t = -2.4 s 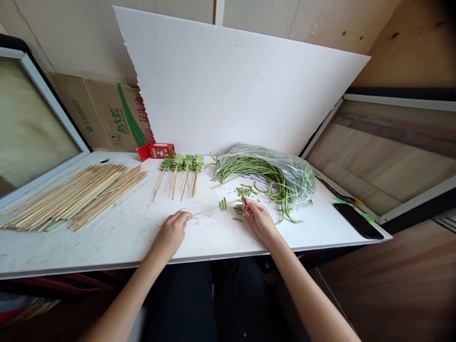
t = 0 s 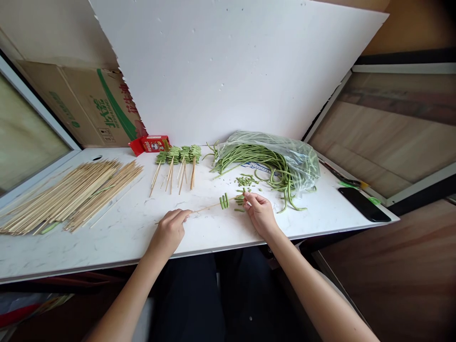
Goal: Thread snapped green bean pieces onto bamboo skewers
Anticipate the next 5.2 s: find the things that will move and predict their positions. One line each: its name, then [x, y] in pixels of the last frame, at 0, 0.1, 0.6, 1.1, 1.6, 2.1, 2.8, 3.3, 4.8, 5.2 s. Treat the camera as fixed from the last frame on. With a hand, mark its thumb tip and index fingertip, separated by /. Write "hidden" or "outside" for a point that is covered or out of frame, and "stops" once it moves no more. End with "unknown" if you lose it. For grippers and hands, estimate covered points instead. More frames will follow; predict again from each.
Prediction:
snapped green bean piece: [244, 194] [244, 194] [243, 195] [243, 195] [235, 197] [231, 200] [226, 193] [228, 196] [232, 203] [231, 202]
snapped green bean piece: hidden hidden hidden hidden hidden hidden [241, 206] [250, 191] stops
right hand: [245, 193]/[245, 199] [245, 193]/[246, 200] [244, 194]/[245, 200] [244, 195]/[243, 199] [236, 198]/[239, 208] [232, 200]/[232, 202] [239, 212]/[239, 210] [251, 194]/[248, 193] [249, 196]/[250, 200] [249, 197]/[251, 201]

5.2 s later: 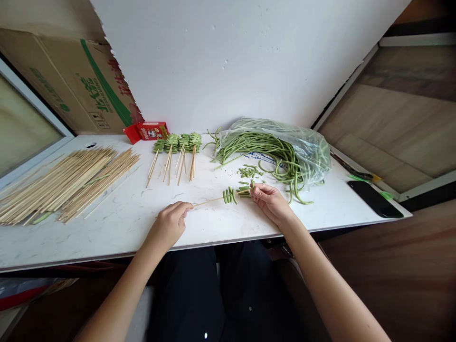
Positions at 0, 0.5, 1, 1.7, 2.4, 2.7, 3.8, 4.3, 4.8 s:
snapped green bean piece: [233, 195] [233, 196] [232, 195] [232, 196] [230, 197] [230, 197] [229, 197] [231, 197] [224, 185]
snapped green bean piece: [252, 185] [249, 188] [249, 187] [249, 187] [246, 188] [245, 188] [241, 192] [235, 195] [226, 184]
right hand: [254, 189]/[255, 194] [251, 190]/[250, 191] [255, 186]/[253, 193] [250, 189]/[249, 193] [245, 188]/[247, 196] [245, 189]/[244, 196] [244, 192]/[242, 195] [235, 195]/[235, 204] [253, 190]/[250, 186]

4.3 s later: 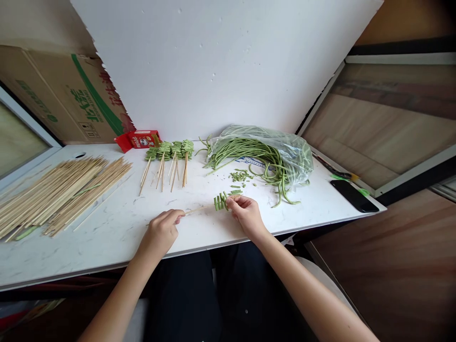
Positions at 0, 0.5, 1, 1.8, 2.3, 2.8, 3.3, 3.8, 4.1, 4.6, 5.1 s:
bamboo skewer with green bean pieces: [202, 207] [198, 198] [199, 200] [200, 202] [202, 205] stops
snapped green bean piece: [223, 200] [216, 190] [217, 190] [219, 193] [221, 197] stops
snapped green bean piece: [226, 199] [218, 188] [219, 188] [221, 190] [223, 194] [223, 195] stops
snapped green bean piece: hidden hidden [239, 195] [238, 186] [239, 187] [238, 188] [237, 189] [236, 190] [236, 189] [236, 190] [230, 193]
right hand: [226, 198]/[227, 206] [243, 193]/[241, 189] [243, 198]/[237, 195] [239, 186]/[239, 188] [238, 188]/[237, 190] [238, 189]/[238, 190] [237, 189]/[237, 193] [237, 190]/[236, 193] [238, 188]/[236, 191] [236, 190]/[235, 194] [231, 194]/[231, 198]

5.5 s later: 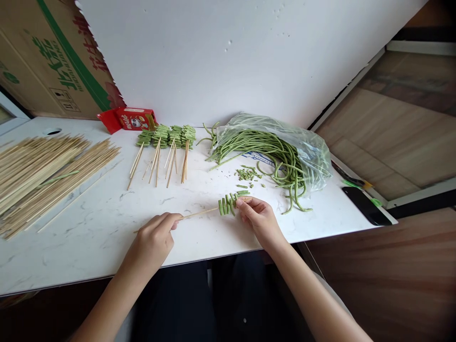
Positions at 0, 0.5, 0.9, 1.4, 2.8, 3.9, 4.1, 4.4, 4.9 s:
bamboo skewer with green bean pieces: [203, 212] [200, 203] [201, 203] [200, 203] [202, 205] stops
snapped green bean piece: [234, 200] [228, 189] [228, 190] [228, 189] [230, 192] [232, 194] stops
right hand: [238, 200]/[236, 206] [251, 198]/[248, 188] [249, 198]/[244, 189] [254, 195]/[249, 184] [252, 187]/[249, 191] [249, 190]/[246, 192] [250, 189]/[246, 192] [249, 189]/[246, 192] [250, 189]/[249, 196]

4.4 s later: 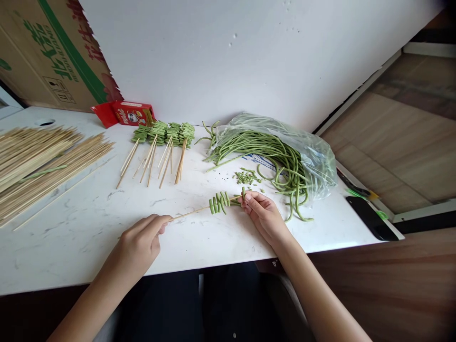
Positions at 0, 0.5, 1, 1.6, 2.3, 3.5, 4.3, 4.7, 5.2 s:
snapped green bean piece: [244, 194] [245, 195] [243, 197] [242, 198] [232, 205] stops
left hand: [145, 233]/[170, 224] [145, 234]/[169, 225] [146, 233]/[170, 227] [143, 234]/[168, 228] [146, 234]/[169, 229] [145, 229]/[169, 220] [155, 229]/[176, 223] [155, 232]/[177, 224] [153, 233]/[175, 229]
right hand: [246, 195]/[243, 198] [247, 196]/[246, 203] [244, 198]/[243, 203] [242, 200]/[240, 204] [232, 209]/[232, 207] [232, 205]/[231, 214] [228, 205]/[227, 211] [225, 205]/[227, 212] [227, 205]/[245, 214]

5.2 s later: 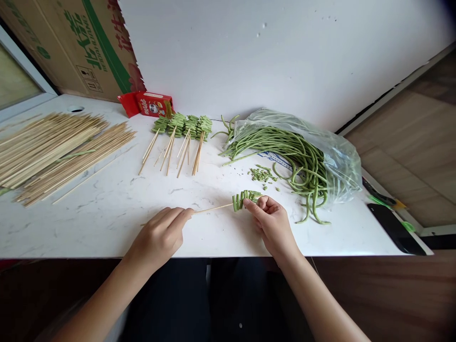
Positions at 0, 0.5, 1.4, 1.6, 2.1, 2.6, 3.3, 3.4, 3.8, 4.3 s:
bamboo skewer with green bean pieces: [216, 207] [211, 200] [209, 199] [212, 200] stops
snapped green bean piece: [249, 198] [245, 189] [243, 187] [246, 189] stops
snapped green bean piece: hidden hidden [253, 198] [265, 192] [265, 192] [262, 190] [266, 189] [265, 188] [263, 188] [261, 190]
left hand: [173, 219]/[194, 218] [167, 216]/[189, 211] [167, 215]/[188, 210] [169, 216]/[190, 210] stops
right hand: [246, 199]/[262, 210] [268, 190]/[268, 198] [261, 199]/[254, 201] [269, 190]/[266, 190] [269, 191]/[264, 193] [267, 190]/[263, 190] [270, 189]/[263, 192] [269, 189]/[263, 191] [266, 190]/[261, 194] [266, 189]/[260, 196]

